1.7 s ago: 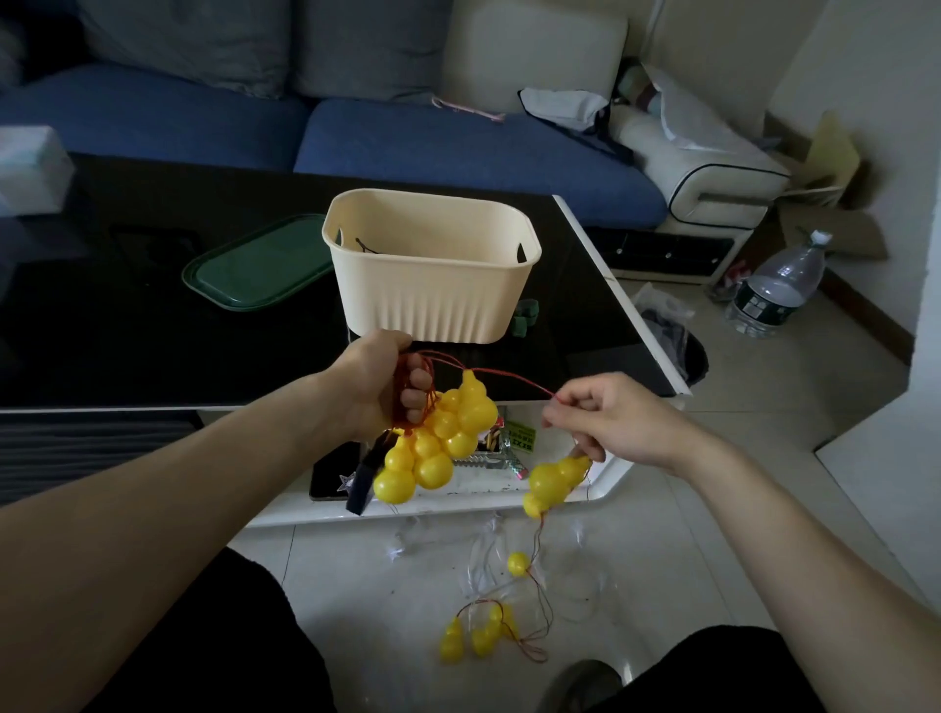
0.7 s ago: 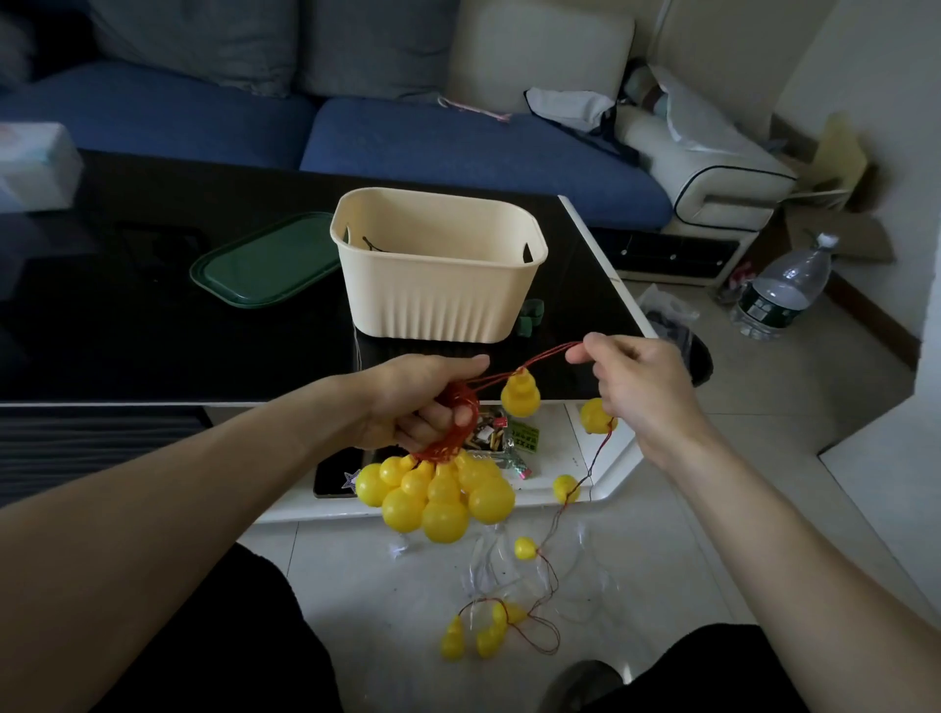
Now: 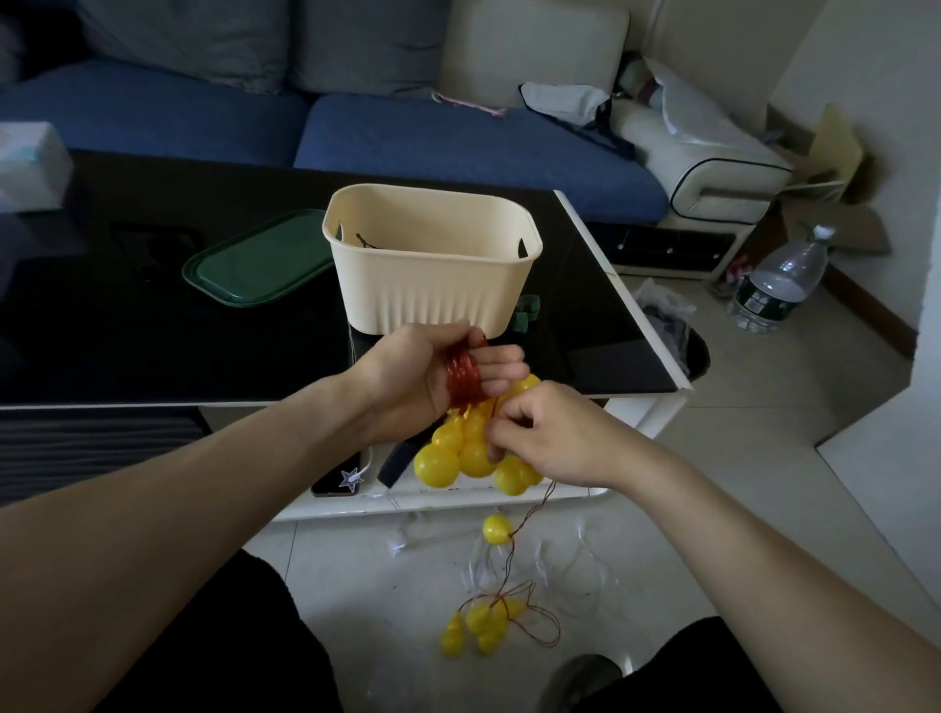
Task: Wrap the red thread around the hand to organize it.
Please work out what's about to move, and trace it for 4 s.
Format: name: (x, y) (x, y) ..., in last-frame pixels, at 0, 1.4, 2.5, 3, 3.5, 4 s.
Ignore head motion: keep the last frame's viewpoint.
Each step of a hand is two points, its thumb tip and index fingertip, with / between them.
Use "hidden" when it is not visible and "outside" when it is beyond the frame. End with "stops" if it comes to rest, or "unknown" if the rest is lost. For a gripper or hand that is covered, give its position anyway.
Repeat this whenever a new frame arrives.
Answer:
red thread with yellow gourd ornaments: (468, 437) (425, 498) (450, 451) (451, 439) (433, 471) (447, 462)
left hand: (473, 325)/(488, 345) (499, 420)/(473, 461) (449, 353)/(424, 368) (443, 344)/(453, 361) (459, 383)/(436, 394) (453, 362)/(443, 379)
right hand: (488, 434)/(495, 464) (472, 467)/(493, 440) (565, 350)/(589, 381) (503, 394)/(492, 397) (538, 347)/(533, 358) (487, 404)/(469, 401)

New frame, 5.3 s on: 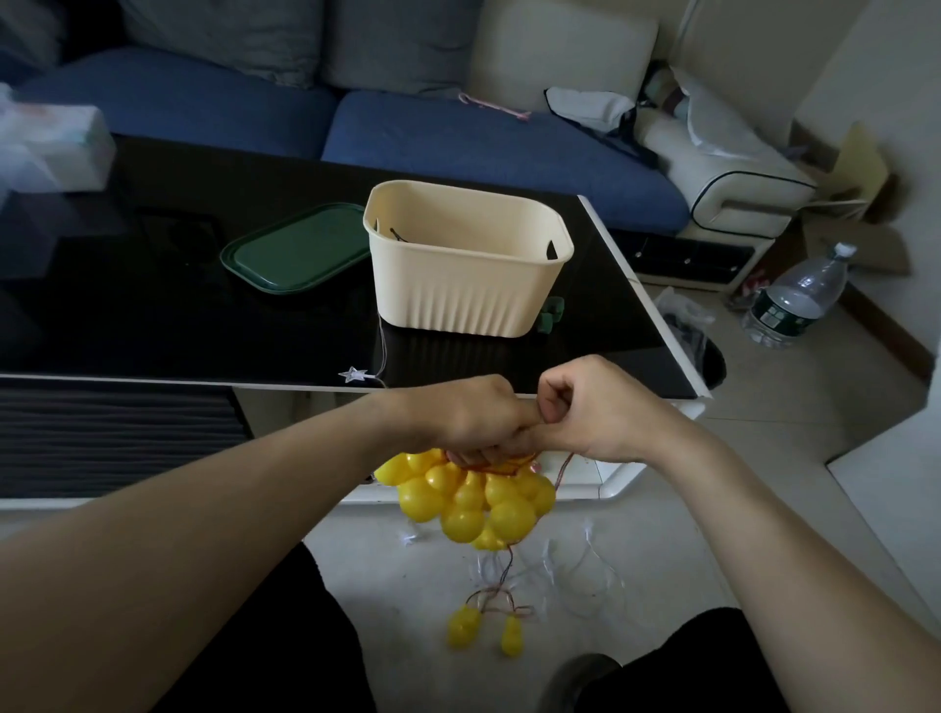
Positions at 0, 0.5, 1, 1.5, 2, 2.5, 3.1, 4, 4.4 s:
red thread with yellow gourd ornaments: (470, 497) (468, 494) (455, 438) (478, 424) (457, 412) (444, 422) (447, 454) (466, 440) (464, 455)
left hand: (539, 420)/(508, 446) (545, 411)/(494, 450) (474, 342)/(466, 375) (478, 319)/(487, 344) (450, 335)/(460, 348) (471, 336)/(475, 364) (499, 352)/(495, 389) (529, 340)/(519, 379) (524, 323)/(514, 398)
right hand: (504, 451)/(555, 426) (528, 450)/(530, 440) (572, 400)/(576, 433) (532, 375)/(526, 380) (532, 366)/(538, 387) (469, 445)/(494, 457) (477, 436)/(489, 450) (484, 404)/(483, 418) (469, 391)/(500, 394)

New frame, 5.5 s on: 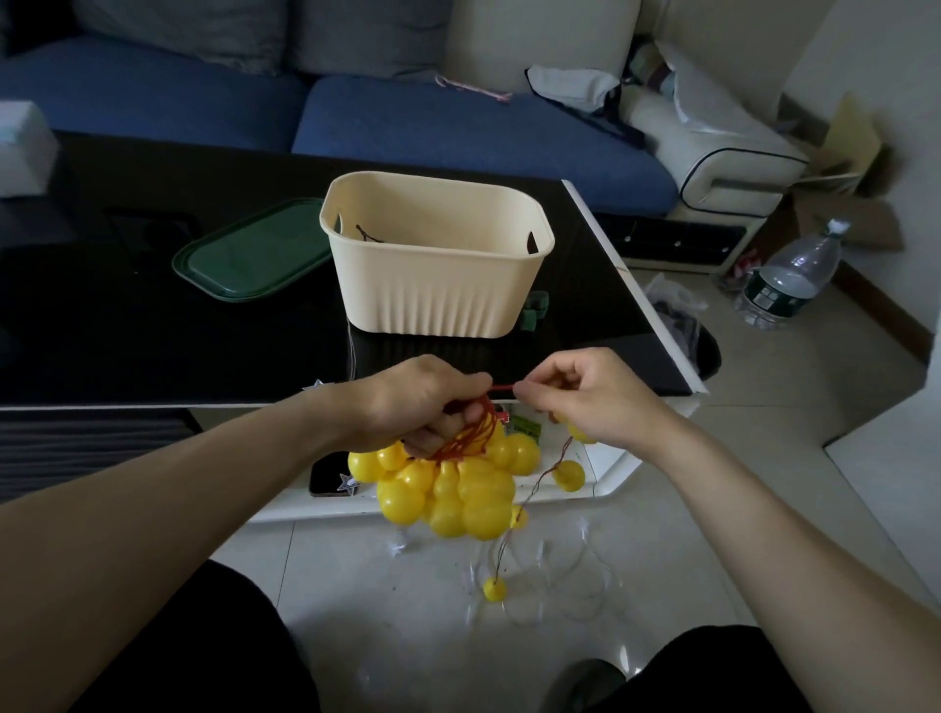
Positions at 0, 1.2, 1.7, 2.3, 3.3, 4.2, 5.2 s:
red thread with yellow gourd ornaments: (448, 475) (452, 439) (461, 453) (433, 470) (455, 482) (441, 466) (460, 515)
left hand: (494, 374)/(466, 417) (449, 319)/(469, 349) (489, 341)/(493, 380) (481, 398)/(482, 421) (486, 372)/(457, 406) (454, 355)/(455, 392) (505, 362)/(516, 435)
right hand: (510, 384)/(516, 396) (484, 416)/(514, 444) (482, 424)/(489, 457) (472, 443)/(496, 449) (521, 378)/(542, 445) (495, 425)/(500, 433) (470, 449)/(496, 439)

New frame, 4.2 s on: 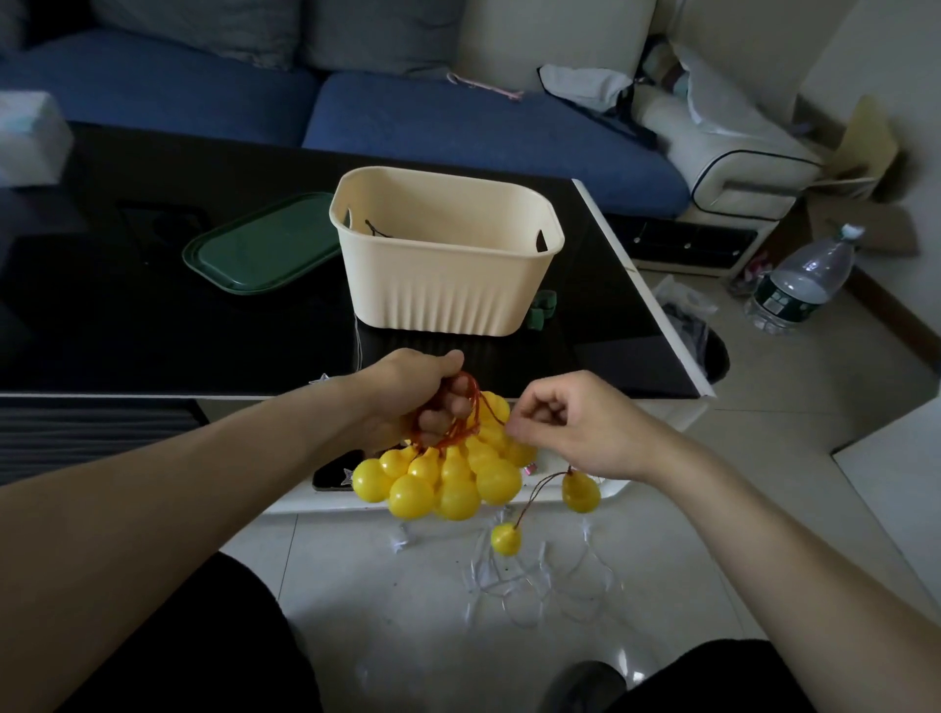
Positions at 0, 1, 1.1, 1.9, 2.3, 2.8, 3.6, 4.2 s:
red thread with yellow gourd ornaments: (445, 463) (464, 512) (465, 514) (445, 510) (442, 518) (444, 477) (443, 450) (467, 461)
left hand: (460, 351)/(461, 389) (512, 360)/(522, 433) (515, 359)/(503, 448) (510, 462)/(491, 487) (509, 458)/(481, 482) (493, 412)/(468, 425) (463, 366)/(482, 378) (515, 396)/(530, 397)
right hand: (500, 423)/(505, 432) (475, 446)/(501, 437) (460, 454)/(505, 437) (517, 460)/(508, 449) (509, 412)/(509, 476) (580, 360)/(511, 429) (511, 437)/(525, 471) (501, 439)/(535, 468)

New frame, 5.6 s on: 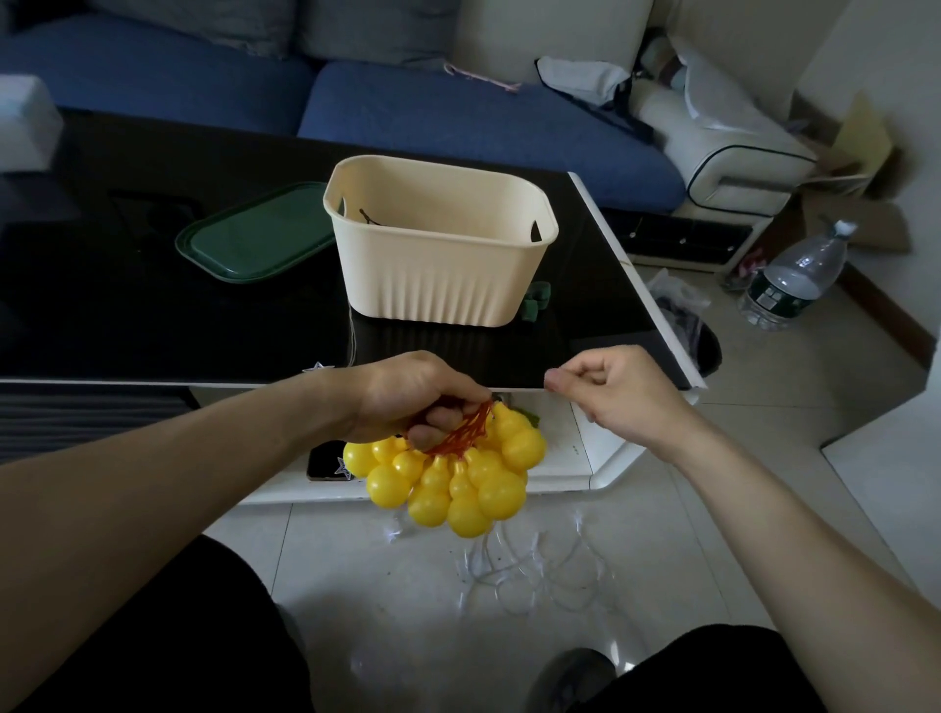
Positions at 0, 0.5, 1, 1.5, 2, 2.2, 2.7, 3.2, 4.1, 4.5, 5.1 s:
red thread with yellow gourd ornaments: (451, 468) (425, 474) (415, 466) (435, 457) (457, 466) (459, 466) (453, 460) (447, 456) (449, 451) (455, 450) (449, 441)
green velcro strap: (529, 310) (529, 310) (523, 317) (482, 376) (511, 398) (508, 404) (506, 402) (497, 403) (507, 409) (500, 376) (522, 366)
left hand: (488, 395)/(456, 411) (470, 402)/(452, 430) (437, 385)/(423, 403) (479, 362)/(463, 404) (520, 372)/(487, 431) (520, 392)/(487, 433) (503, 401)/(484, 431) (510, 407)/(463, 426) (483, 369)/(466, 413) (493, 376)/(486, 412) (484, 366)/(463, 402)
right hand: (547, 371)/(546, 391) (552, 358)/(551, 326) (514, 330)/(524, 307) (484, 384)/(489, 360) (506, 408)/(504, 373) (500, 409)/(502, 375) (513, 413)/(499, 383) (503, 410)/(504, 398) (550, 425)/(522, 416) (459, 384)/(494, 393) (465, 369)/(486, 377)

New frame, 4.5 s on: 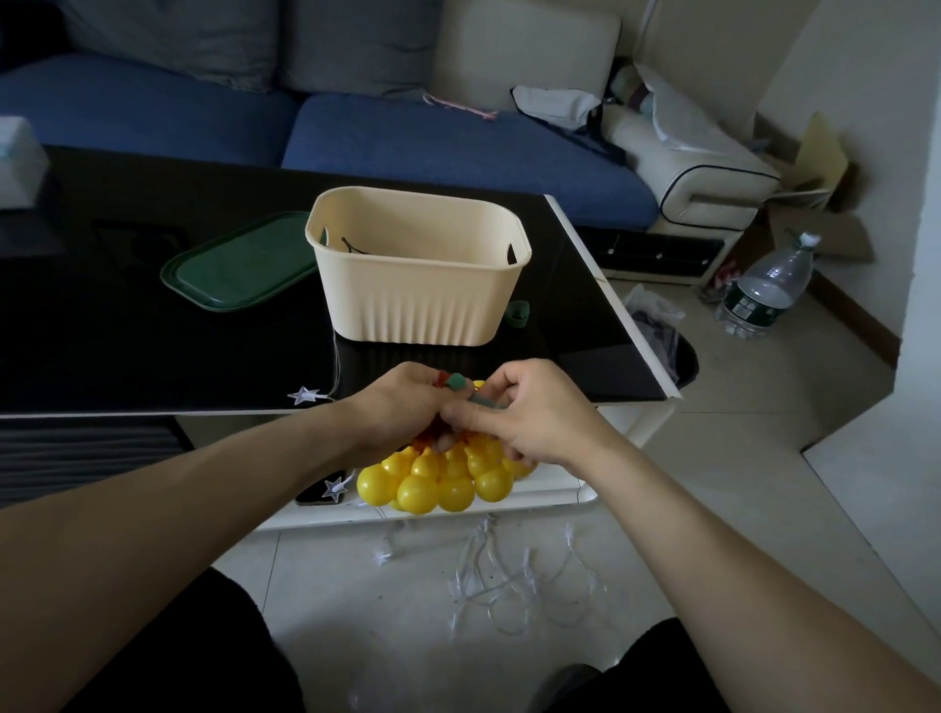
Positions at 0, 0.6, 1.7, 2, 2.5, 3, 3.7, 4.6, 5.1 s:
red thread with yellow gourd ornaments: (438, 468) (431, 458) (459, 442) (457, 435) (457, 435) (465, 436) (468, 441) (448, 442) (446, 454)
green velcro strap: (473, 394) (499, 383) (502, 381) (509, 368) (501, 396) (510, 374) (510, 378) (518, 425) (516, 425)
left hand: (473, 394)/(467, 429) (463, 384)/(443, 420) (458, 317)/(498, 370) (440, 299)/(494, 350) (432, 298)/(499, 354) (452, 386)/(494, 375) (468, 400)/(499, 388) (468, 405)/(463, 405) (468, 433)/(480, 411)
right hand: (438, 403)/(474, 411) (445, 389)/(465, 395) (476, 364)/(491, 394) (467, 349)/(476, 369) (464, 365)/(463, 369) (471, 372)/(481, 364) (473, 379)/(489, 374) (475, 393)/(466, 378) (453, 377)/(470, 371)

